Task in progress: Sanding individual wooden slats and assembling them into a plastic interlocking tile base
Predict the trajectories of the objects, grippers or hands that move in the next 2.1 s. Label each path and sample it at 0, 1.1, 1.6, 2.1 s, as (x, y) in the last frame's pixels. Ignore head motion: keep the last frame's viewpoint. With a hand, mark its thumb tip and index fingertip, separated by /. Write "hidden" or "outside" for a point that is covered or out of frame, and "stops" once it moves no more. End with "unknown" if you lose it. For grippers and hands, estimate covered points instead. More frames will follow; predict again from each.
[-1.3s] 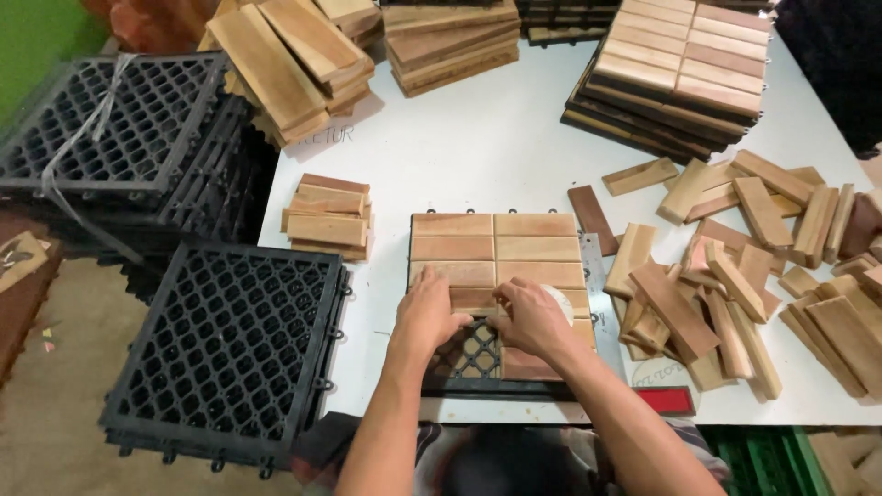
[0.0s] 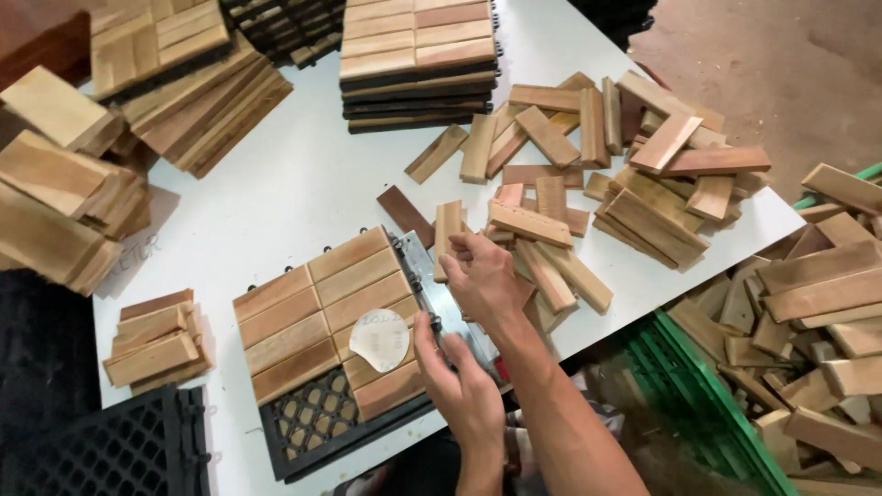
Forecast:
light brown wooden slat: (531, 223) (401, 261) (325, 329) (317, 335)
left hand: (444, 334)/(423, 313) (390, 278)/(363, 231) (285, 327)/(287, 312) (303, 348)/(280, 303)
right hand: (443, 255)/(450, 239) (425, 296)/(425, 254) (338, 312)/(327, 354) (334, 324)/(314, 361)

